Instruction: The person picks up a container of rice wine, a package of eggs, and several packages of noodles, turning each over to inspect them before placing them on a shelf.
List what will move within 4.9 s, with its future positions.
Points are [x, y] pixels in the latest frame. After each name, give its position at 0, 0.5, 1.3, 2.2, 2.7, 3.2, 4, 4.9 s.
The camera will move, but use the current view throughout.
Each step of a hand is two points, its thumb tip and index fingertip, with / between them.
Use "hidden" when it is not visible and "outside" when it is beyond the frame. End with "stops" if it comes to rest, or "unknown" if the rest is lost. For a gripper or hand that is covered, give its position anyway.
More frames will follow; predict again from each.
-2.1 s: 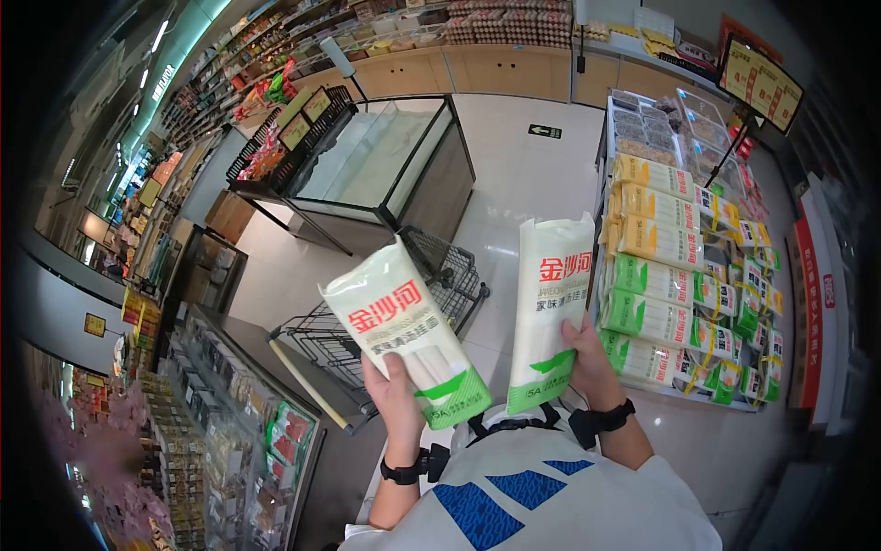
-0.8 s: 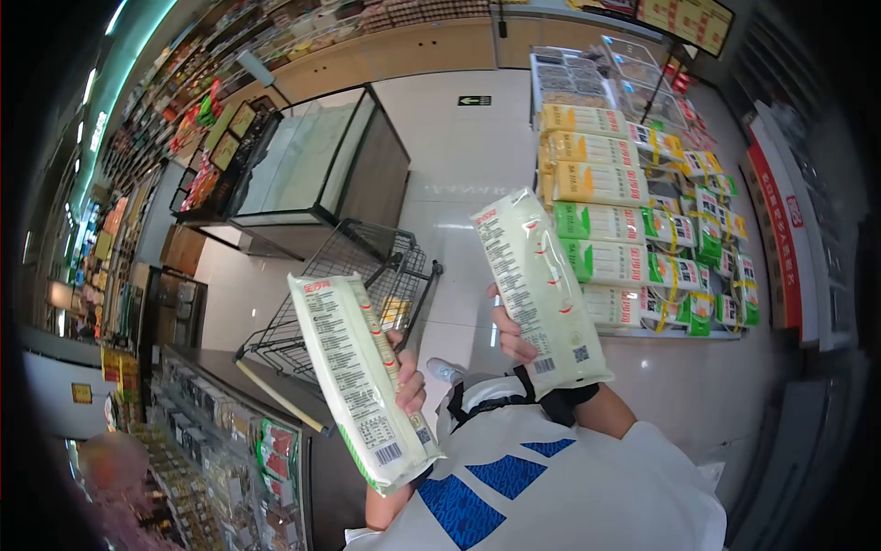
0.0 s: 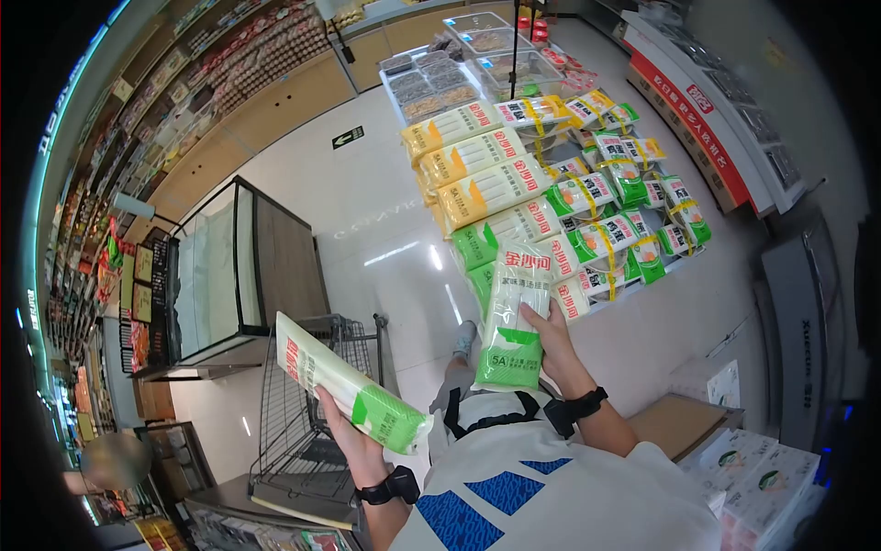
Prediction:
green and white noodle package: [347, 387] [368, 271] [521, 233] [510, 228] stops
green and white noodle package: [515, 317] [528, 275] [528, 278] [522, 274] [527, 266] stops
left hand: [314, 389]/[335, 372] [361, 247]/[353, 243] [508, 247]/[522, 222] [463, 307]/[462, 285] [432, 428]/[422, 416] [380, 465]/[370, 455] [324, 519]/[309, 518] [324, 513]/[331, 517]
right hand: [524, 306]/[529, 292] [531, 267]/[543, 267] [537, 272]/[549, 268] [532, 283]/[538, 292] [522, 348]/[530, 347] [460, 383]/[466, 378] [321, 432]/[325, 427] [338, 403]/[335, 404]

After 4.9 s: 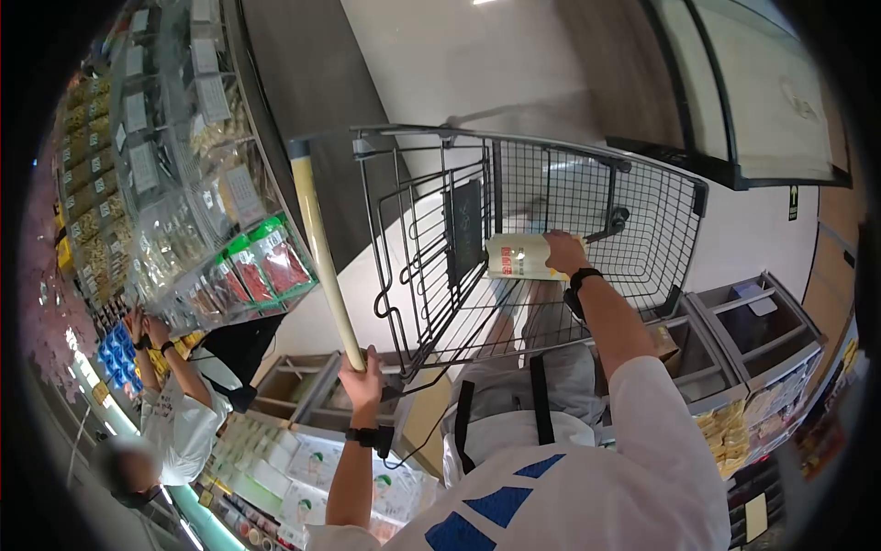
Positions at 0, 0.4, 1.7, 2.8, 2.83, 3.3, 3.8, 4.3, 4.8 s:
yellow and white noodle package: [530, 256] [533, 255] outside outside outside outside outside outside outside
left hand: [372, 347]/[371, 356] [370, 345]/[368, 350] [430, 525]/[426, 518] outside outside outside outside outside outside
right hand: [552, 261]/[546, 240] [543, 267]/[539, 253] outside outside outside outside outside outside outside

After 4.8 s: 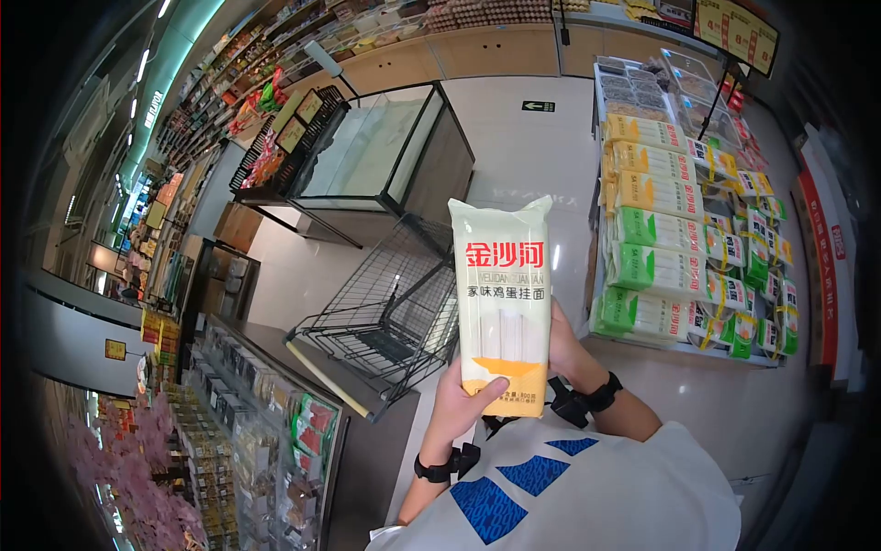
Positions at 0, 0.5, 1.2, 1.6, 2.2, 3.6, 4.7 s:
yellow and white noodle package: [504, 309] [539, 315] [659, 194] [669, 181] [634, 182] stops
left hand: [504, 380]/[494, 354] [512, 369]/[505, 350] [463, 351]/[454, 334] [450, 376]/[438, 368] [442, 376]/[428, 363] [326, 369]/[310, 369] [331, 368]/[333, 371]
right hand: [527, 299]/[507, 289] [539, 314]/[529, 301] [665, 204]/[664, 199] [678, 192]/[673, 198] [656, 205]/[654, 212] [404, 303]/[404, 297] [439, 309]/[436, 312]

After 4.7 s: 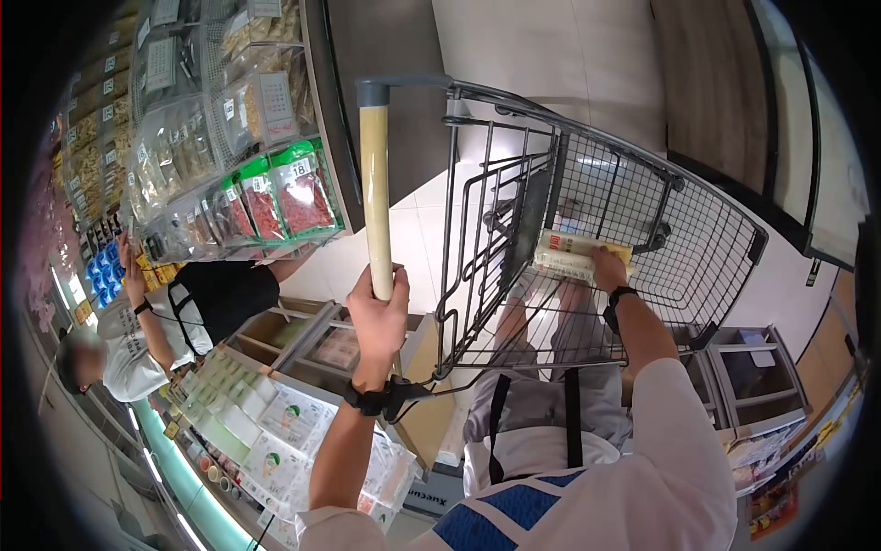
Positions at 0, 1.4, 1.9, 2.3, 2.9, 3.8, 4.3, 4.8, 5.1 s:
yellow and white noodle package: [575, 262] outside outside outside outside outside outside stops
left hand: [402, 274]/[401, 274] [463, 517]/[449, 513] outside outside outside outside outside outside outside
right hand: [600, 265]/[595, 253] outside outside outside outside outside outside outside outside

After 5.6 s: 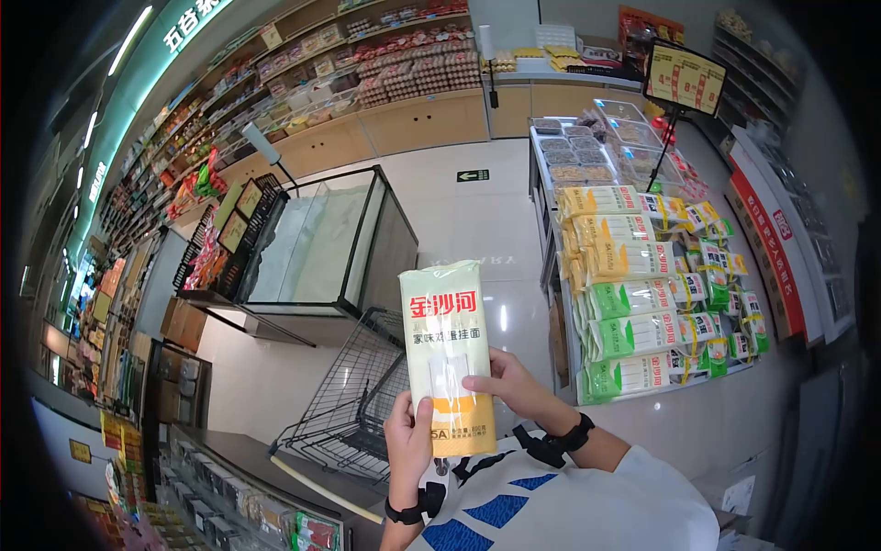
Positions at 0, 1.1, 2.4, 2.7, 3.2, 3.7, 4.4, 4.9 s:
yellow and white noodle package: [449, 358] [620, 229] [617, 219] stops
left hand: [424, 399]/[427, 393] [447, 401]/[431, 389] [413, 477]/[391, 467] [384, 503]/[367, 496] [348, 497]/[327, 496] [327, 483]/[336, 489] [333, 487]/[337, 490] [335, 487]/[339, 491]
right hand: [467, 380]/[458, 357] [621, 221]/[622, 226] [469, 347]/[468, 335] [427, 372]/[424, 362] [388, 392]/[387, 386] [410, 385]/[409, 379] [425, 407]/[408, 402] [417, 405]/[416, 406]

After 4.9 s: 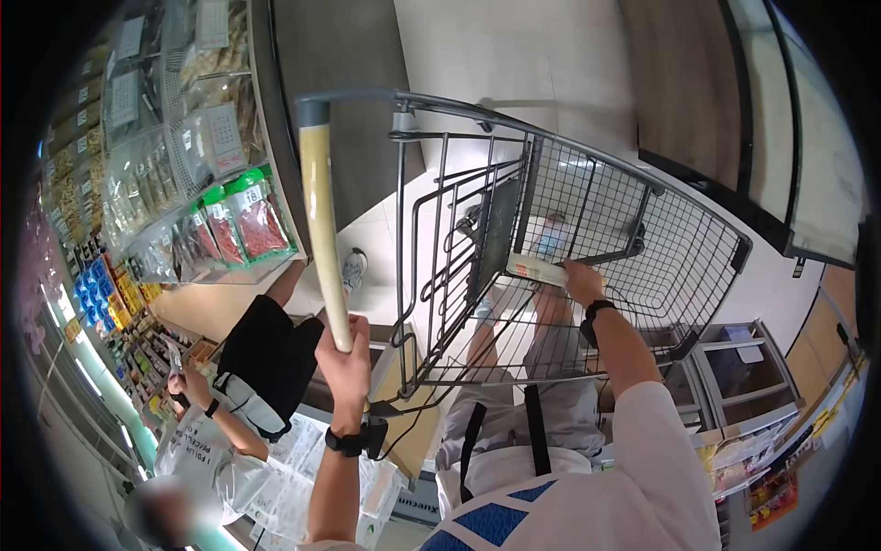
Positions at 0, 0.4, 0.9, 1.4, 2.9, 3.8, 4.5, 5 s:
yellow and white noodle package: [551, 273] [587, 303] outside outside outside outside outside outside
left hand: [363, 320]/[360, 322] [365, 327]/[360, 330] [365, 357]/[325, 330] outside outside outside outside outside
right hand: [571, 278]/[568, 269] [595, 337]/[607, 326] outside outside outside outside stops

